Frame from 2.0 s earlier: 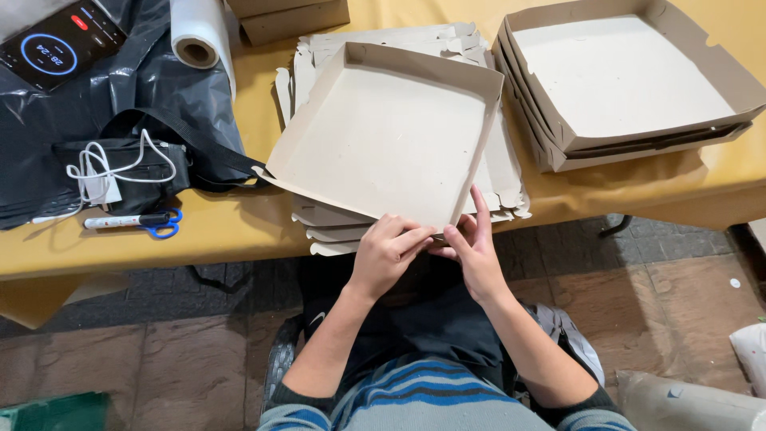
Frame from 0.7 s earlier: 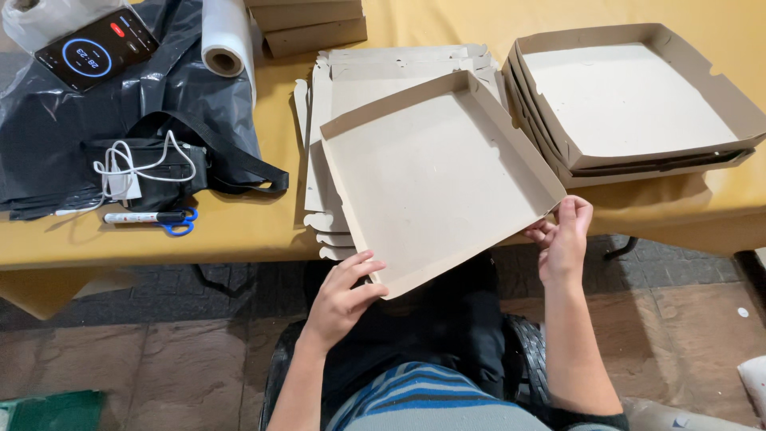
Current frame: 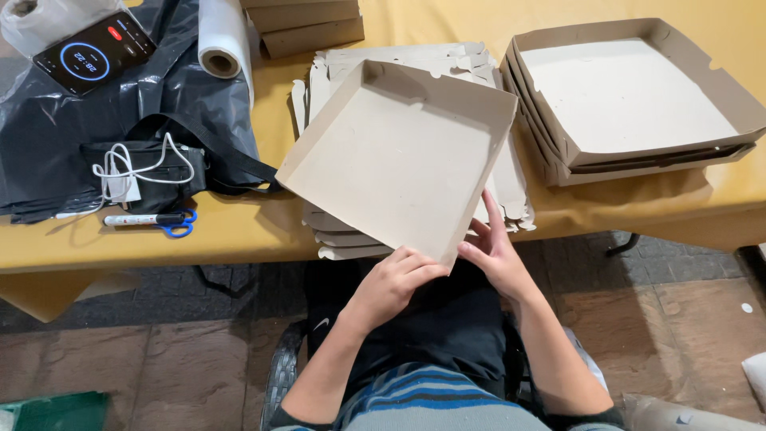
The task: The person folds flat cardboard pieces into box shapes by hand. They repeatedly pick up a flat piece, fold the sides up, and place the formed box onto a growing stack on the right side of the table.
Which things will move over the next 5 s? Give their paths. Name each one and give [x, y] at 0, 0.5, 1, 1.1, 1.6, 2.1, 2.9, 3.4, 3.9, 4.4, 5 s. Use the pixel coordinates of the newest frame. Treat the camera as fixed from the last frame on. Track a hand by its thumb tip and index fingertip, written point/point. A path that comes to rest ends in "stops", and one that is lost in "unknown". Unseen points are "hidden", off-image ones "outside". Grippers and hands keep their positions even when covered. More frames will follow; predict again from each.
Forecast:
brown cardboard tray: [401, 165] [390, 147] [399, 150] [403, 150] [404, 145] [412, 152] [448, 154] [586, 96] [650, 61] [628, 68] [627, 66]
left hand: [428, 270]/[447, 269] [431, 247]/[436, 231] [427, 245]/[446, 229] [425, 246]/[449, 226] [432, 250]/[448, 227] [352, 228]/[343, 215] [357, 250]/[338, 201] [488, 202]/[468, 155] [596, 141]/[567, 104] [593, 127]/[578, 123] [587, 141]/[588, 131]
right hand: [464, 243]/[488, 186] [444, 255]/[474, 192] [440, 247]/[481, 193] [438, 247]/[487, 195] [454, 235]/[486, 196] [517, 219]/[521, 188] [584, 209]/[573, 185] [740, 147]/[745, 128] outside outside/[763, 81] outside/[763, 80]

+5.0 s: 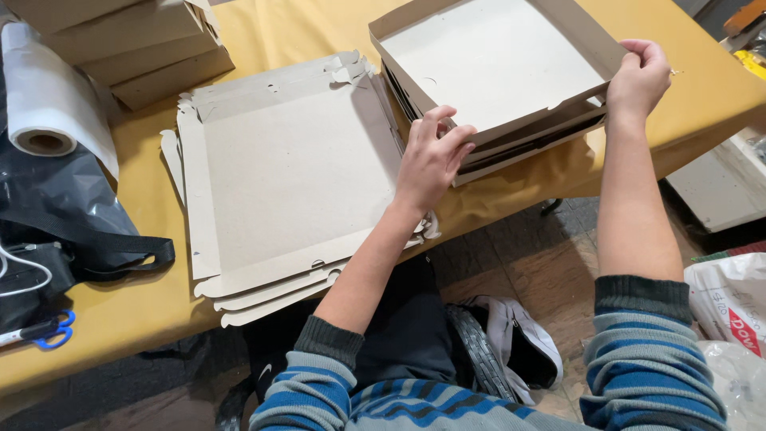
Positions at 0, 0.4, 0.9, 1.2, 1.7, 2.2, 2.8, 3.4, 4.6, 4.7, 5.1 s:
brown cardboard tray: [497, 57] [498, 61] [503, 60] [504, 66] [503, 76] stops
left hand: [472, 144]/[472, 133] [477, 141]/[477, 132] [486, 135]/[485, 130] [489, 141]/[487, 136] [474, 167]/[469, 151] [387, 256]/[386, 234] [339, 276]/[340, 256] [342, 265]/[343, 252] [335, 240]/[336, 238] [331, 245]/[333, 242] [329, 249]/[333, 245]
right hand: [634, 64]/[620, 48] [633, 82]/[624, 62] [629, 83]/[625, 71] [622, 88]/[631, 69] [618, 84]/[635, 68] [488, 167]/[485, 153] [412, 214]/[406, 201] [434, 217]/[413, 215] [419, 217]/[415, 211] [426, 213]/[419, 210] [422, 217]/[416, 212]

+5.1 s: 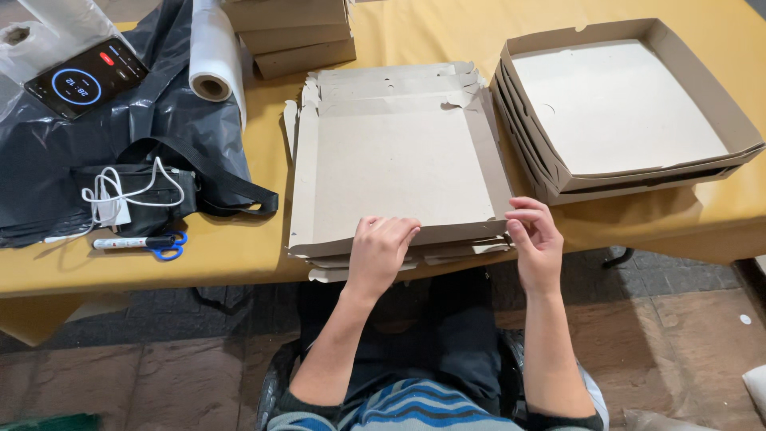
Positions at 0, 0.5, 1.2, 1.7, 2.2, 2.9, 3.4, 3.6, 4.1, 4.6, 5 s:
left hand: [418, 230]/[420, 228] [415, 227]/[418, 225] [427, 233]/[427, 230] [424, 230]/[424, 227] [427, 233]/[427, 229] [433, 236]/[433, 231] stops
right hand: [512, 221]/[507, 216] [505, 224]/[506, 220] [496, 221]/[498, 213] [484, 230]/[494, 215] [504, 218]/[509, 209] [507, 217]/[511, 215] [513, 214]/[520, 218] [522, 213]/[527, 216] [499, 219]/[515, 220] [522, 213]/[527, 218] [500, 217]/[517, 218]

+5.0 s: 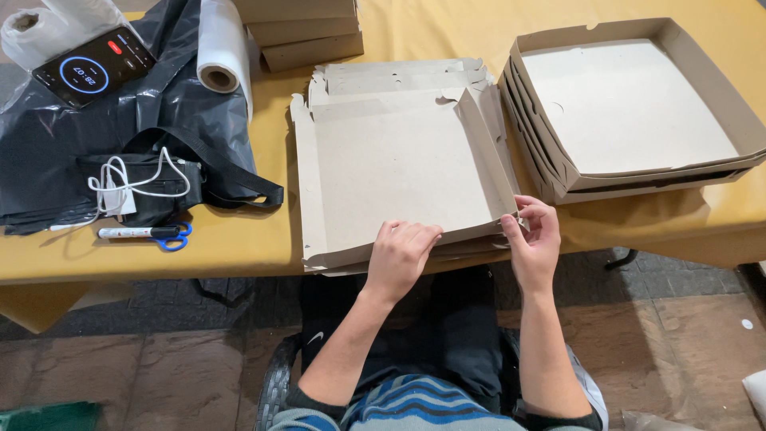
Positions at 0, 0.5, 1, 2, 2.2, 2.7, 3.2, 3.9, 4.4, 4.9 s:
brown cardboard tray blank: [399, 171] [400, 172] [402, 173] [408, 183] [404, 171] [394, 166] [392, 165] [432, 143] [434, 145] [427, 142]
left hand: [439, 237]/[440, 233] [443, 238]/[444, 234] [423, 255]/[427, 243] [410, 298]/[408, 294] [429, 289]/[431, 283] [434, 269]/[457, 266] [443, 266]/[453, 254] [435, 256]/[452, 238] [431, 242]/[433, 238] [451, 235]/[451, 230]
right hand: [507, 216]/[524, 217] [509, 215]/[525, 216] [528, 213]/[533, 219] [508, 218]/[519, 197] [485, 225]/[498, 194] [458, 257]/[484, 193] [458, 252]/[486, 194] [445, 255]/[503, 200] [447, 248]/[507, 198] [459, 242]/[511, 194]

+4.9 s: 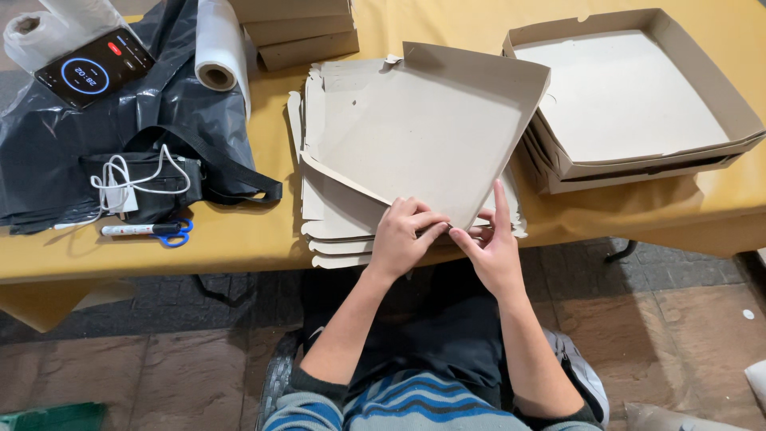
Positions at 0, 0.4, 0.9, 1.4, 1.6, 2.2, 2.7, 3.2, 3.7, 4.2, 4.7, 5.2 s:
brown cardboard tray blank: [421, 135] [415, 138] [401, 143] [399, 144] [399, 144] [401, 139] [400, 140] [407, 153] [412, 175] [411, 182] [408, 157] [405, 150]
left hand: [447, 227]/[447, 221] [448, 223]/[450, 218] [448, 227]/[448, 220] [451, 233]/[451, 224] [450, 230]/[448, 227] [444, 220]/[451, 219] [449, 226]/[451, 221] [413, 232]/[412, 226] [343, 267]/[336, 266] [390, 292]/[393, 290] [440, 263]/[440, 257] [440, 250]/[449, 242]
right hand: [455, 233]/[505, 185] [453, 232]/[501, 183] [461, 229]/[496, 183] [463, 227]/[488, 181] [465, 226]/[488, 182] [463, 226]/[494, 184] [466, 220]/[493, 184] [509, 216]/[518, 195] [538, 207]/[532, 201] [525, 202]/[537, 196] [466, 227]/[487, 186] [455, 238]/[483, 183]

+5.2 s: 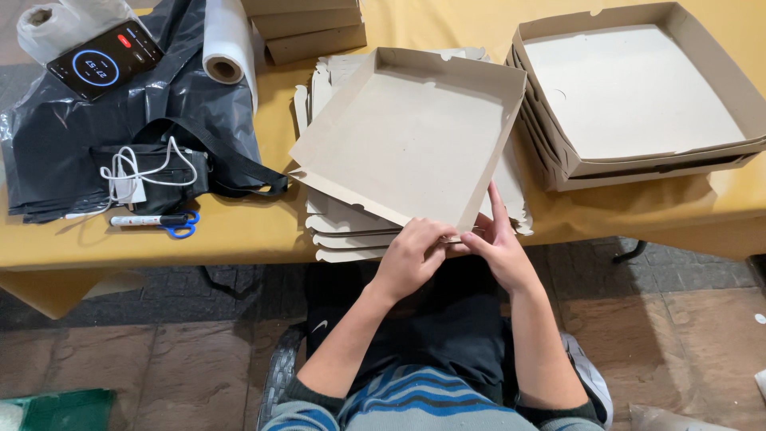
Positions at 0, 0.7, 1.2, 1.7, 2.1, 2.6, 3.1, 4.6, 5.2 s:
brown cardboard tray blank: [413, 144] [426, 128] [423, 135] [422, 134] [422, 134] [422, 137] [429, 149] [391, 167] [372, 163]
left hand: [446, 245]/[456, 237] [436, 234]/[456, 227] [453, 227]/[454, 223] [467, 226]/[468, 221] [449, 225]/[471, 214] [451, 227]/[461, 218] [395, 227]/[389, 224] [439, 275]/[440, 270] [449, 265]/[453, 259]
right hand: [463, 233]/[492, 178] [449, 233]/[495, 182] [470, 227]/[503, 178] [477, 229]/[509, 173] [466, 224]/[512, 182] [486, 212]/[512, 178] [539, 206]/[540, 189] [476, 223]/[479, 196] [453, 240]/[458, 197]

